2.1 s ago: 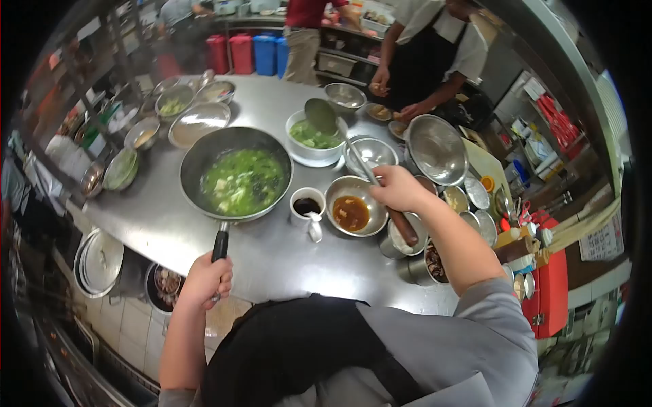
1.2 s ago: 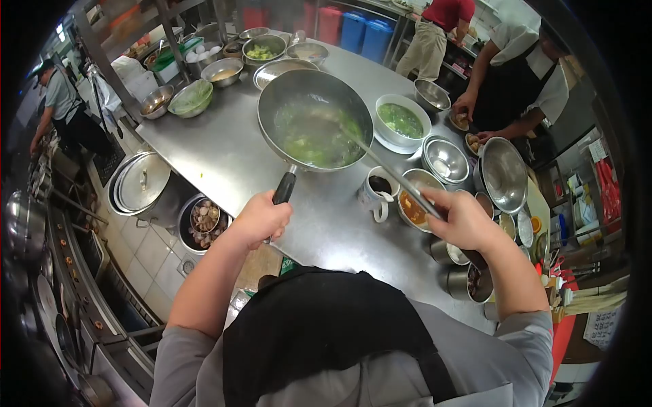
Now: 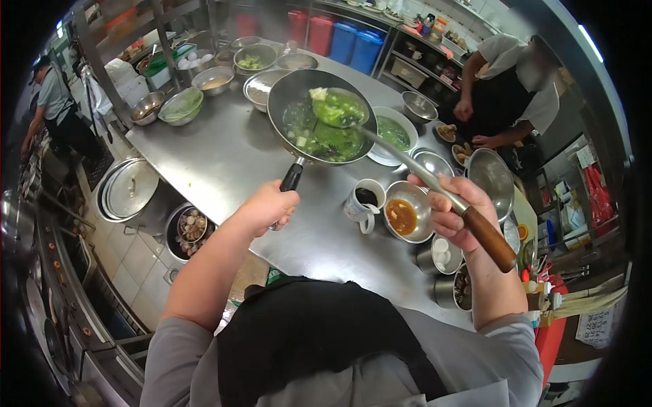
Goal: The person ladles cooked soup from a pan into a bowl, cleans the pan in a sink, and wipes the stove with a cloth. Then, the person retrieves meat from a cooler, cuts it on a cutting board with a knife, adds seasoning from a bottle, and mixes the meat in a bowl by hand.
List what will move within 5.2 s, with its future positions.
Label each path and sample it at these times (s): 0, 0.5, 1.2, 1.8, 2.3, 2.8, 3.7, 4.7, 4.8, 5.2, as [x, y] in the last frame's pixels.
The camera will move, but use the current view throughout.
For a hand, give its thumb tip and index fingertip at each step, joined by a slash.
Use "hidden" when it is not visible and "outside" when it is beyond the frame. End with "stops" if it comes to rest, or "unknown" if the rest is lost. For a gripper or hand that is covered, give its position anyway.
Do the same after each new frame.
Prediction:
black frying pan: [322, 116] [319, 118] [318, 118] [322, 121] [314, 114] [311, 115] [313, 112] [315, 118] [315, 120] [295, 124]
metal ladle with wooden handle: [410, 165] [445, 165] [411, 163] [385, 193] [429, 160] [440, 170] [384, 186] [383, 204] [388, 205] [437, 173]
left hand: [296, 199]/[289, 198] [291, 200]/[285, 199] [287, 200]/[281, 201] [293, 203]/[287, 200] [289, 194]/[282, 193] [285, 195]/[278, 193] [283, 199]/[279, 196] [280, 203]/[276, 199] [279, 205]/[275, 202] [260, 220]/[256, 216]
right hand: [450, 176]/[415, 181] [456, 172]/[444, 175] [430, 195]/[421, 184] [408, 201]/[387, 211] [453, 166]/[429, 170] [445, 183]/[442, 188] [402, 225]/[395, 217] [404, 219]/[390, 221] [407, 215]/[386, 219] [451, 187]/[439, 190]

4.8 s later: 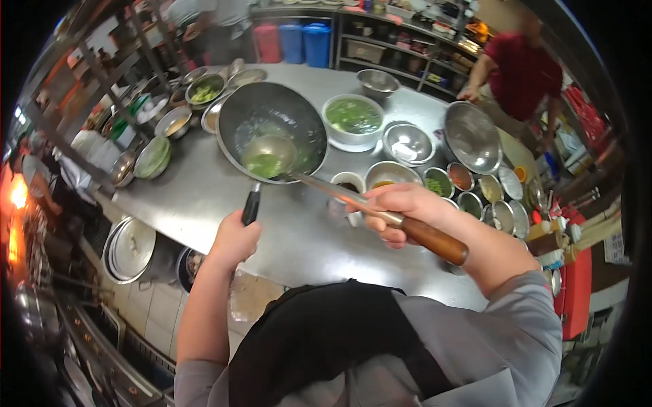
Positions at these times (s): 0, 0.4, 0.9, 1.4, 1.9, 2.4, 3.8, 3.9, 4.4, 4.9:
black frying pan: [272, 132] [255, 143] [239, 159] [214, 213] outside hidden outside stops
metal ladle with wooden handle: [351, 199] [396, 150] [402, 139] [281, 277] outside hidden outside hidden outside outside
left hand: [258, 227]/[254, 225] [244, 246]/[240, 244] [228, 266]/[226, 266] [232, 337]/[231, 336] outside unknown
right hand: [373, 205]/[356, 213] [416, 159]/[407, 165] [413, 151]/[410, 158] [356, 295]/[337, 281] outside unknown

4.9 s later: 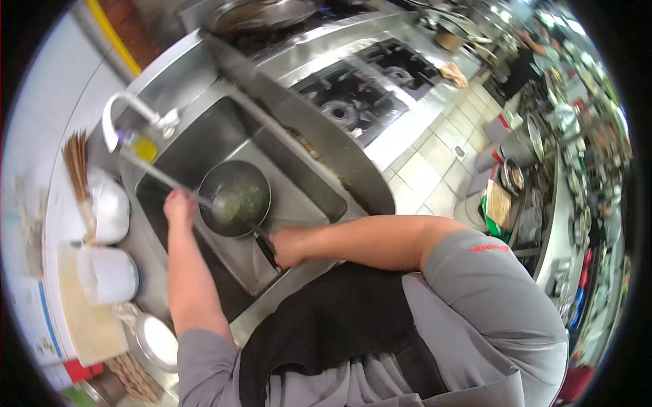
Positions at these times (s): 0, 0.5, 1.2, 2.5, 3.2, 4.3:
metal ladle with wooden handle: [255, 230] [286, 227] stops
beige wiping cloth: [453, 74] [453, 74] [453, 74] [333, 54] [321, 155] [469, 77]
left hand: [181, 188]/[182, 188] [119, 126]/[120, 133] [474, 71]/[466, 64] [333, 56]/[326, 61] [355, 162]/[343, 165] [468, 88]/[462, 80]
right hand: [282, 257]/[280, 245] [476, 230]/[459, 217] [520, 218]/[516, 213] [515, 145]/[513, 146] [492, 135]/[488, 133] [525, 193]/[522, 194]

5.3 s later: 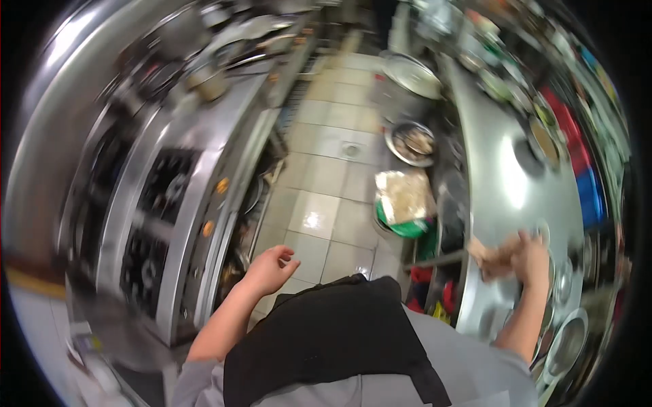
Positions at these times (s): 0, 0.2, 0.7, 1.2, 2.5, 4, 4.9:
metal ladle with wooden handle: hidden hidden outside [160, 347] [166, 382] hidden hidden
beige wiping cloth: [496, 258] [495, 282] hidden hidden hidden hidden hidden
left hand: [295, 263]/[288, 255] [262, 310]/[255, 303] outside outside outside unknown
right hand: [516, 252]/[524, 232] [416, 255]/[413, 230] outside [165, 349]/[166, 343] [104, 335]/[104, 327] unknown

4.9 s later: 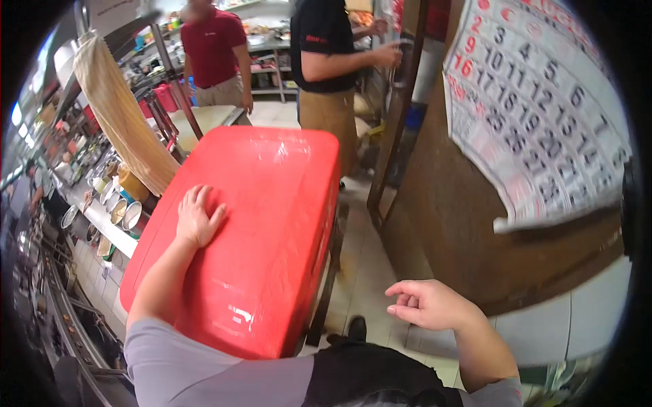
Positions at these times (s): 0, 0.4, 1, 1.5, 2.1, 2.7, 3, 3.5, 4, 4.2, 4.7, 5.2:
red cooler lid: [239, 234] [239, 234] [239, 234] [239, 234] [239, 234] [239, 234] [239, 234] [239, 234] [244, 273] [257, 301] [227, 243] [191, 161]
left hand: [222, 206]/[207, 185] [229, 194]/[208, 180] [215, 187]/[191, 187] [211, 192]/[190, 192] [206, 193]/[188, 195] [199, 188]/[175, 203] [196, 187]/[172, 203] [180, 190]/[160, 209] [272, 258]/[263, 284] [339, 263]/[334, 278] [305, 139]/[310, 172] [264, 32]/[249, 54]
right hand: [395, 308]/[395, 293] [366, 166]/[366, 152] [297, 135]/[300, 128] [296, 142]/[297, 133] [291, 147]/[292, 137] [309, 143]/[297, 132] [316, 85]/[313, 83] [291, 91]/[289, 93] [274, 110]/[274, 113] [253, 107]/[252, 110] [229, 99]/[229, 102] [210, 98]/[211, 101]

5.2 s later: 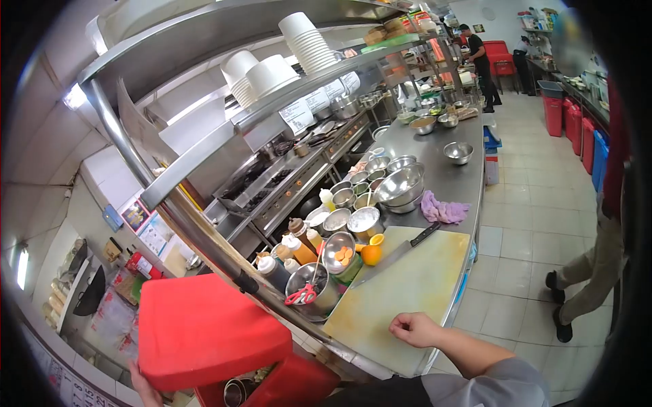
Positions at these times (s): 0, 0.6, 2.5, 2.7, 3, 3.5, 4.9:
red cooler lid: [209, 328] [232, 293] [205, 273] [195, 267] [214, 313] [250, 276] [167, 323]
left hand: [128, 358]/[142, 352] [165, 247]/[166, 237] [169, 250]/[176, 240] [161, 250]/[161, 235] [171, 310]/[175, 302] [194, 368]/[188, 366] [190, 341]/[187, 331]
right hand: [392, 331]/[394, 333] [399, 335]/[400, 338] [234, 340]/[219, 330] [203, 319]/[189, 312] [176, 288]/[169, 279] [202, 234]/[197, 219] [228, 360]/[235, 359]

